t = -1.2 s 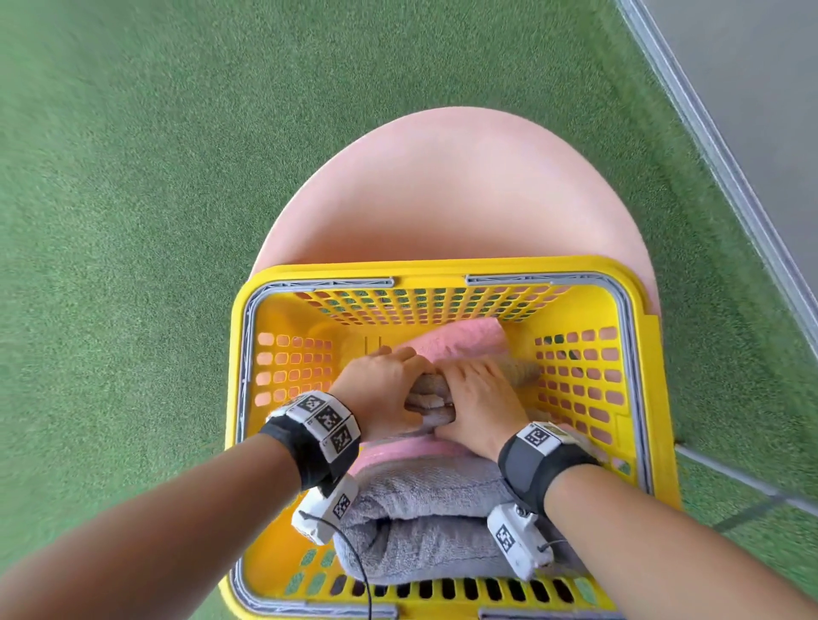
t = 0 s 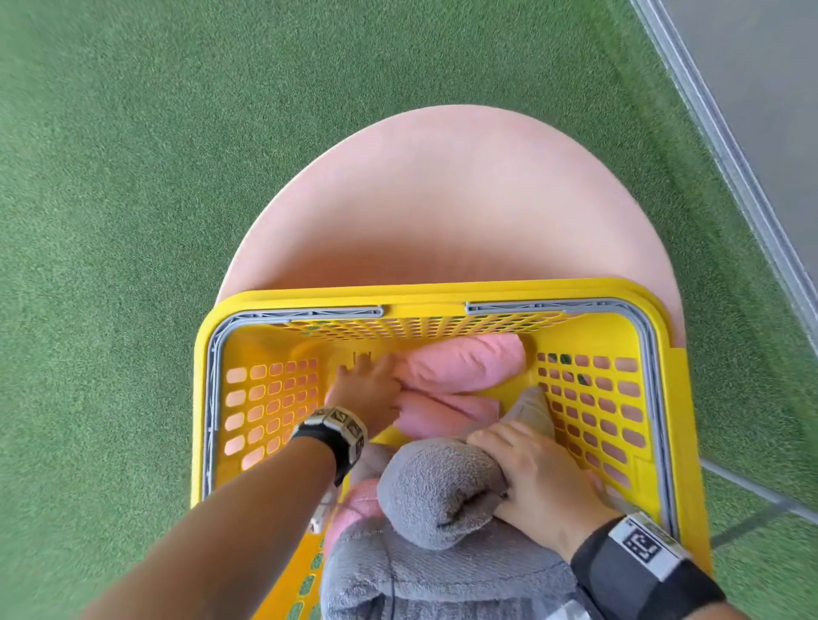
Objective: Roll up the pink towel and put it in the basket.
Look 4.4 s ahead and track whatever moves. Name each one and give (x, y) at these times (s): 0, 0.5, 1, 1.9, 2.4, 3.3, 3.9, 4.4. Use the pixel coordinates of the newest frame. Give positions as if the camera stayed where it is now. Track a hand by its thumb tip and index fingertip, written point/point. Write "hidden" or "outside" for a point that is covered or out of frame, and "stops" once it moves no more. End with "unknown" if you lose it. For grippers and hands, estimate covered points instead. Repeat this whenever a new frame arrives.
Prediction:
small rolled gray towel: (454, 479) (470, 481) (463, 494) (405, 404) (380, 412) (412, 409) hidden hidden
thick rolled gray towel: (441, 575) (441, 575) (441, 575) (462, 564) (458, 561) (435, 519) (401, 406) (406, 389)
rolled light pink towel: (447, 381) (421, 379) (428, 384) (345, 440) hidden hidden hidden hidden
rolled pink towel: (355, 509) (355, 509) (355, 509) (355, 509) (355, 509) (355, 509) (355, 509) (448, 539)
left hand: (396, 408)/(389, 390) (370, 389)/(363, 383) (418, 428)/(420, 387) (409, 514)/(398, 493) (397, 560)/(392, 487) (361, 490)/(394, 467) (354, 403)/(365, 353) (400, 552)/(409, 468)
right hand: (476, 502)/(465, 454) (493, 508)/(481, 461) (487, 534)/(479, 474) (437, 424)/(426, 364) (396, 403)/(379, 354) (463, 538)/(449, 484) (422, 381)/(401, 352) (493, 523)/(507, 443)

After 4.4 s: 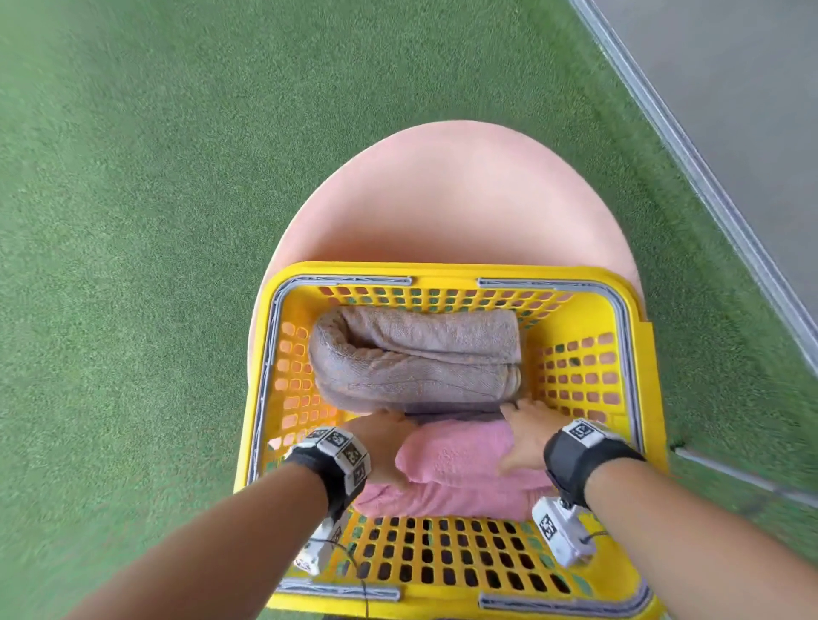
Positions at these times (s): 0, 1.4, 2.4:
rolled pink towel: (454, 468) (420, 465) (419, 461)
left hand: (413, 491)/(420, 427) (377, 367)/(378, 348) (360, 446)/(370, 427)
right hand: (494, 472)/(506, 410) (453, 380)/(451, 344) (468, 494)/(460, 413)

